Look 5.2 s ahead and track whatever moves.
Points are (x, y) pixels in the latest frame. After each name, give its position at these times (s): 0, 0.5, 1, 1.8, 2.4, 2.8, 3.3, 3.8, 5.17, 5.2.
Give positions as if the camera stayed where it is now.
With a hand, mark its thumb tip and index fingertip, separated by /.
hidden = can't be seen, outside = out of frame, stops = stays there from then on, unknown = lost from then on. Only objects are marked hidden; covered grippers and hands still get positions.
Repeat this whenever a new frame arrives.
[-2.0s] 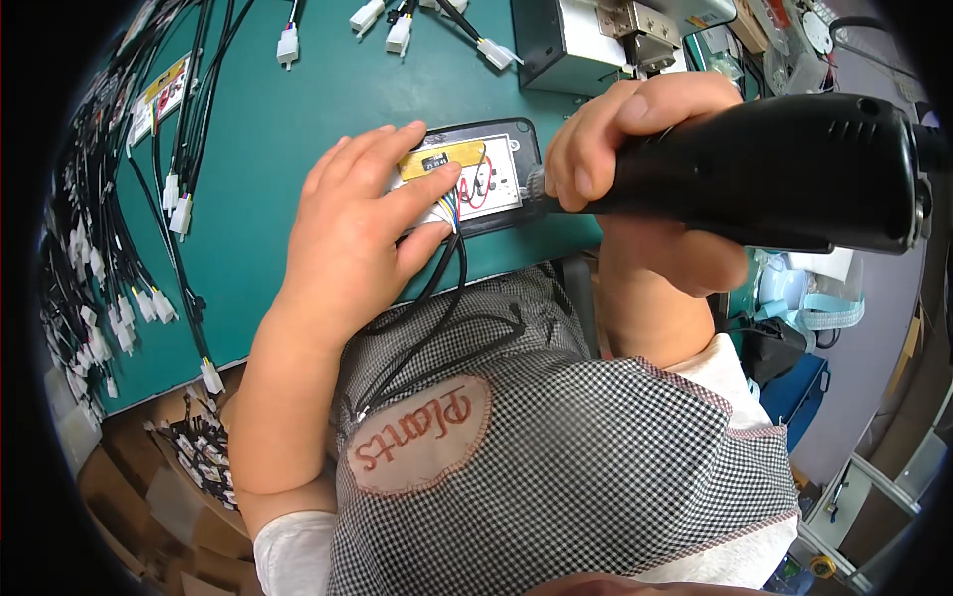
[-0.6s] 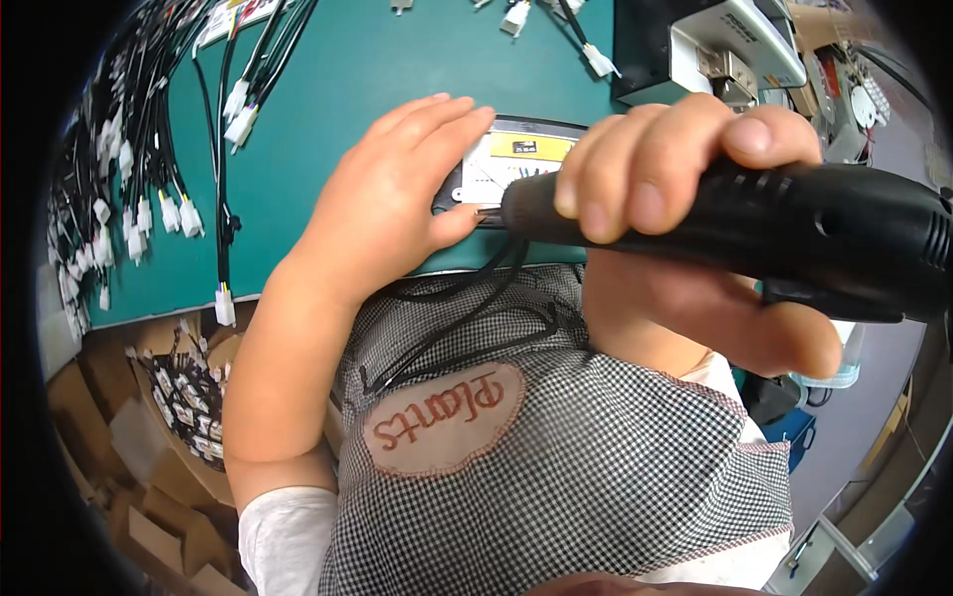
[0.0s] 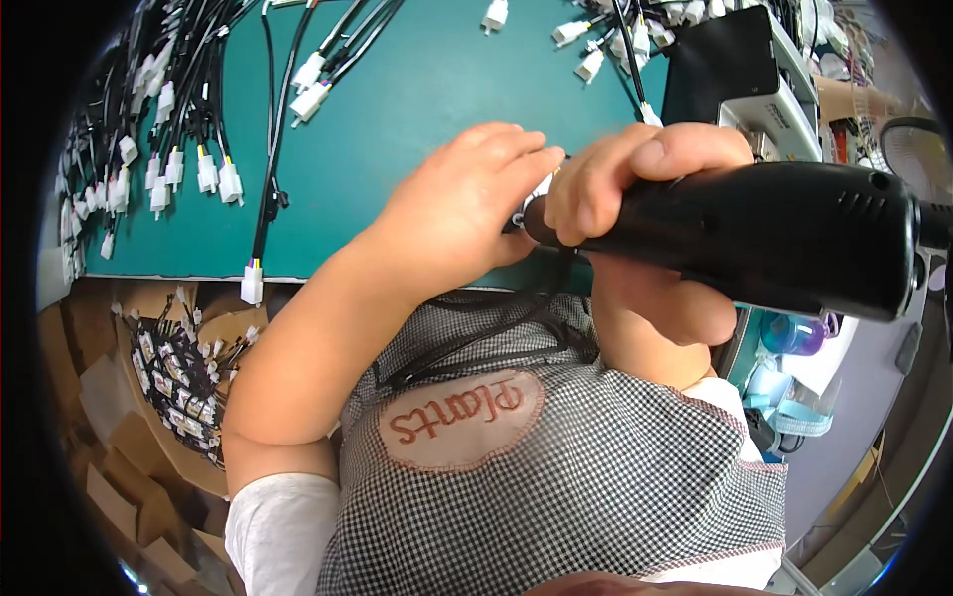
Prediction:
black electric screwdriver: (730, 231) (779, 209) (825, 190) (813, 161) (788, 133) (783, 133) (783, 150) (777, 152) (797, 140) (793, 142)
black-framed display module with cables: (542, 201) (545, 189) (537, 5) outside outside hidden hidden hidden hidden hidden
black rectangular plastic frame: hidden hidden hidden hidden hidden hidden hidden hidden (520, 67) (509, 95)
left hand: (519, 231)/(553, 155) (495, 221)/(531, 159) unknown
right hand: (720, 377)/(662, 147) (803, 327)/(743, 154) (878, 286)/(818, 143) (852, 257)/(758, 133) (834, 208)/(731, 126) (817, 225)/(726, 105) (809, 242)/(728, 119) (801, 245)/(722, 120) (843, 197)/(762, 100) (845, 198)/(767, 100)

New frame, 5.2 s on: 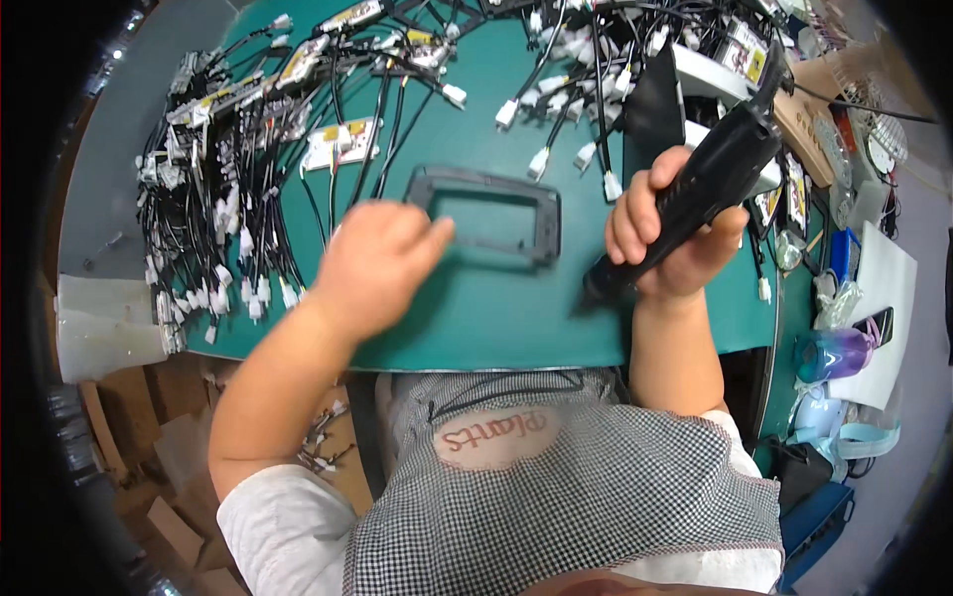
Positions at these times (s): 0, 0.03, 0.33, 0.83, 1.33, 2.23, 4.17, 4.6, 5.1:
black electric screwdriver: (692, 194) (690, 197) (682, 206) (685, 202) (683, 205) (687, 205) (729, 257) (677, 232) (646, 223)
black rectangular plastic frame: (482, 218) (483, 234) (496, 259) (501, 240) (493, 250) (521, 275) (521, 275) (528, 269) (530, 271)
white display board with yellow strip and cable: (341, 143) (341, 143) (341, 143) (341, 143) (341, 143) (351, 143) (513, 268) (522, 270) (523, 270)
left hand: (416, 226)/(434, 199) (425, 263)/(446, 233) (452, 316)/(459, 289) (470, 281)/(474, 240) (472, 305)/(482, 285) (329, 182)/(318, 136) (470, 306)/(490, 270) (492, 299)/(512, 268) (493, 298)/(514, 267)
right hand: (754, 223)/(657, 172) (759, 222)/(660, 171) (772, 222)/(668, 165) (773, 210)/(671, 155) (772, 223)/(672, 164) (770, 220)/(673, 164) (811, 354)/(729, 212) (772, 313)/(678, 172) (631, 297)/(605, 180)

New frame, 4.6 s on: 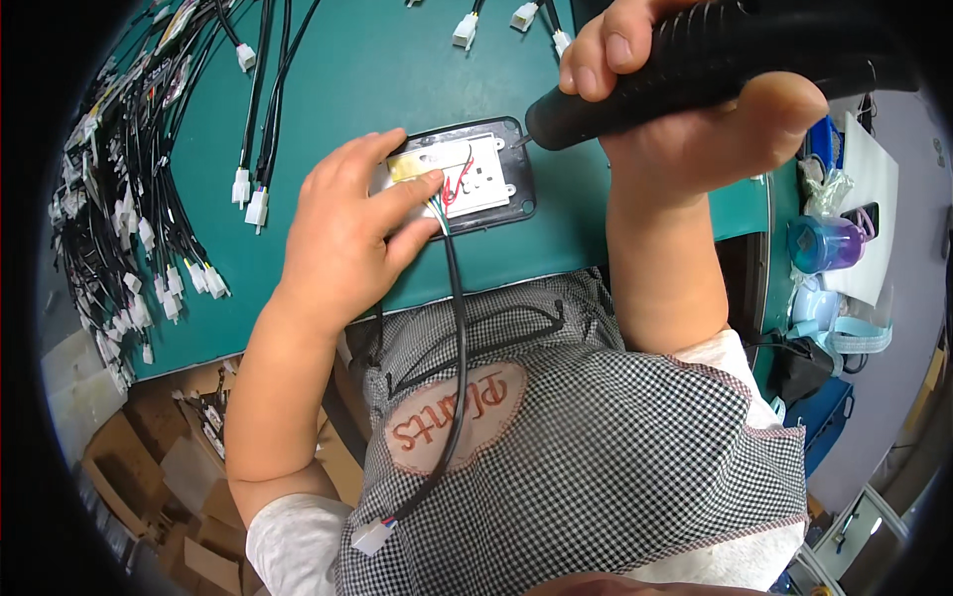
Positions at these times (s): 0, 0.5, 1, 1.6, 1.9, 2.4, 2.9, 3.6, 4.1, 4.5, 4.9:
black electric screwdriver: (715, 63) (663, 43) (803, 99) (850, 113) (792, 190) (763, 183) (871, 161) (756, 193) (591, 183) (537, 183) (712, 152)
black rectangular plastic frame: (459, 179) (461, 180) (497, 195) (487, 189) (499, 186) (497, 184) (495, 189) (499, 186) (461, 186) (472, 206) (469, 188)
white display board with yellow strip and cable: (448, 179) (451, 178) (493, 191) (489, 186) (493, 184) (493, 184) (491, 186) (491, 186) (460, 178) (464, 183) (469, 189)
left hand: (416, 227)/(433, 177) (417, 225)/(435, 176) (459, 235)/(479, 184) (450, 233)/(476, 186) (465, 232)/(479, 185) (468, 230)/(487, 182) (454, 231)/(481, 184) (438, 234)/(447, 149) (462, 227)/(449, 142) (468, 228)/(458, 152) (439, 233)/(441, 172)
right hand: (889, 206)/outside (670, 172)/(561, 1) (874, 196)/(782, 33) unknown

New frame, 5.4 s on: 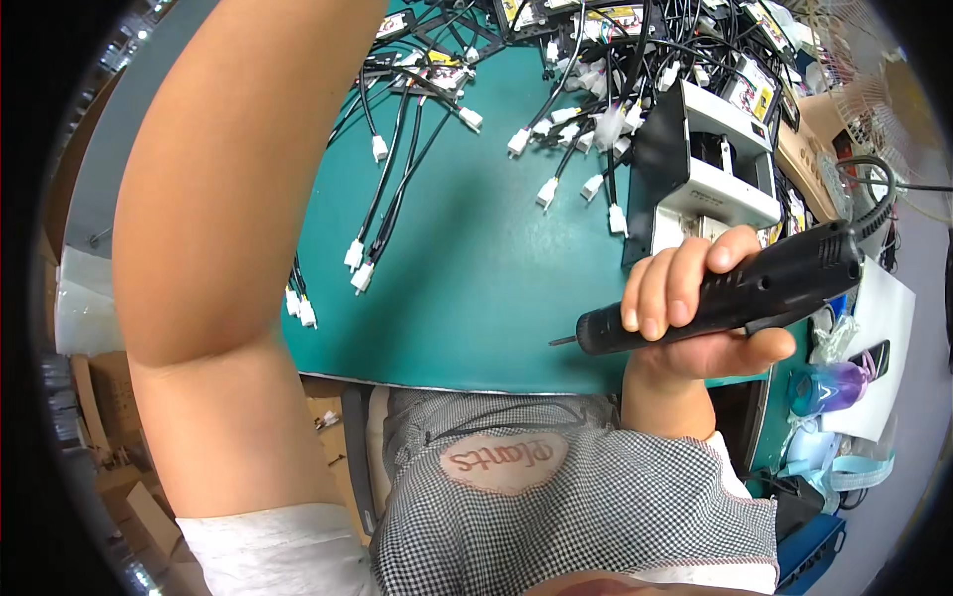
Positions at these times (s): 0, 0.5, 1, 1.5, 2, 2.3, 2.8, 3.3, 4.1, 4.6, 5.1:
black electric screwdriver: (722, 294) (713, 259) (716, 238) (701, 246) (707, 253) (706, 255) (713, 254) (707, 250) stops
black-framed display module with cables: (338, 70) (338, 70) (338, 70) (338, 70) (338, 70) (338, 70) (338, 70) (334, 69) outside stops
black rectangular plastic frame: (565, 148) outside stops
white display board with yellow strip and cable: (565, 146) outside stops
black rectangular plastic frame: (459, 30) (459, 30) (461, 34) (387, 46) (486, 265) (465, 259) (530, 318) (524, 310) stops
white display board with yellow strip and cable: hidden hidden hidden hidden hidden hidden (298, 135) (298, 135) (298, 135) (387, 56) hidden
left hand: outside (417, 44)/(415, 32) (420, 52)/(426, 42) (363, 36)/(350, 43) (446, 305)/(453, 289) (436, 238)/(440, 211) (547, 277)/(544, 262) (341, 89)/(309, 65) outside (375, 83)/(386, 38) unknown
right hand: (800, 369)/(722, 253) (731, 340)/(658, 247) (743, 297)/(670, 233) (752, 283)/(675, 222) (789, 281)/(708, 204) (793, 281)/(713, 205) (792, 281)/(718, 209) (781, 278)/(706, 213) (770, 283)/(693, 225) (763, 278)/(686, 225) (773, 267)/(697, 208)

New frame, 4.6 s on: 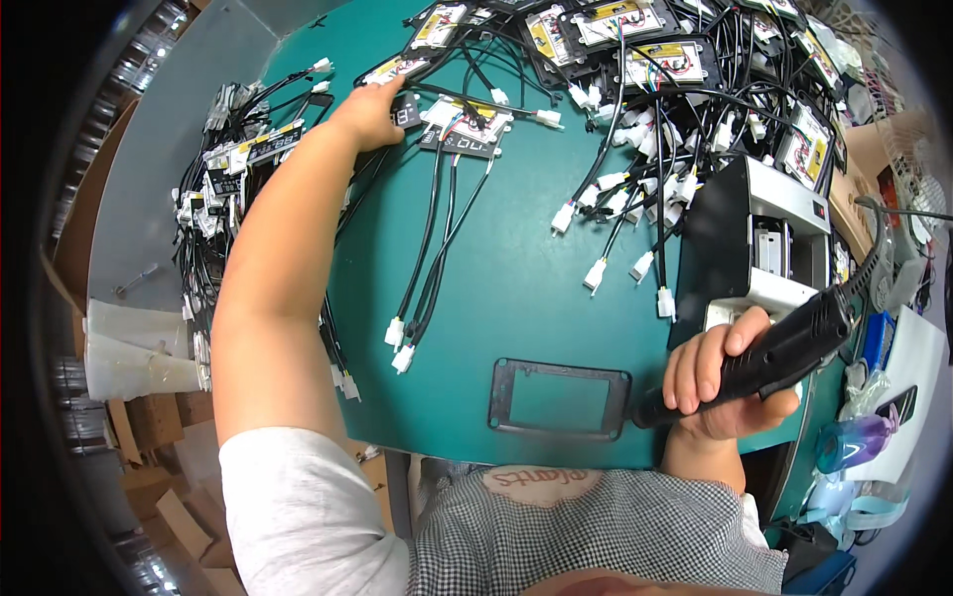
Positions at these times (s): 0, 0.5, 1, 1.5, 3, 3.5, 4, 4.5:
black electric screwdriver: (752, 365) (751, 362) (782, 411) (780, 440) (801, 432) (748, 436) (804, 420) (837, 403)
black rectangular plastic frame: (560, 399) (560, 399) (560, 399) (560, 399) (613, 397) stops
white display board with yellow strip and cable: (399, 113) (109, 110) (423, 389) (564, 399) (604, 389) stops
right hand: (803, 407)/(736, 340) (815, 389)/(750, 323) (849, 457)/(811, 377) (833, 491)/(806, 415) (839, 509)/(831, 387) (709, 498)/(729, 372) (826, 487)/(817, 385) (891, 459)/(871, 364)

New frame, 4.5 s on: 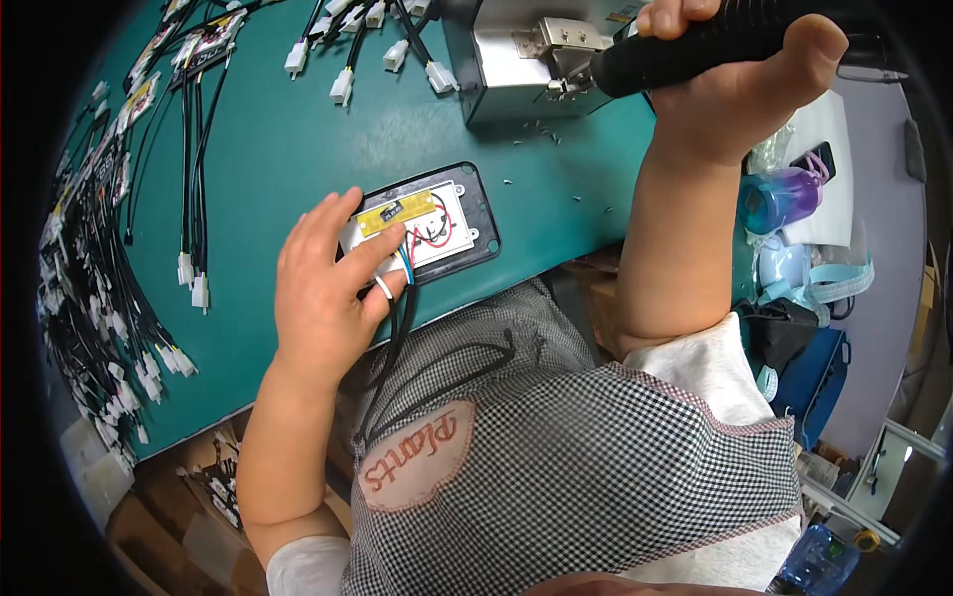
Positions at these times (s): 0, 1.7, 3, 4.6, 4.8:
black electric screwdriver: (737, 42) (726, 75) (409, 252) (501, 24) (471, 29)
black rectangular plastic frame: (424, 226) (424, 228) (377, 265) hidden hidden
left hand: (382, 281)/(391, 230) (380, 282)/(391, 228) (386, 275)/(369, 205) (137, 95)/(126, 91) unknown
right hand: (883, 73)/outside (866, 171)/(735, 4) (397, 408)/(307, 244) (608, 64)/(433, 57) (559, 52)/(422, 69)

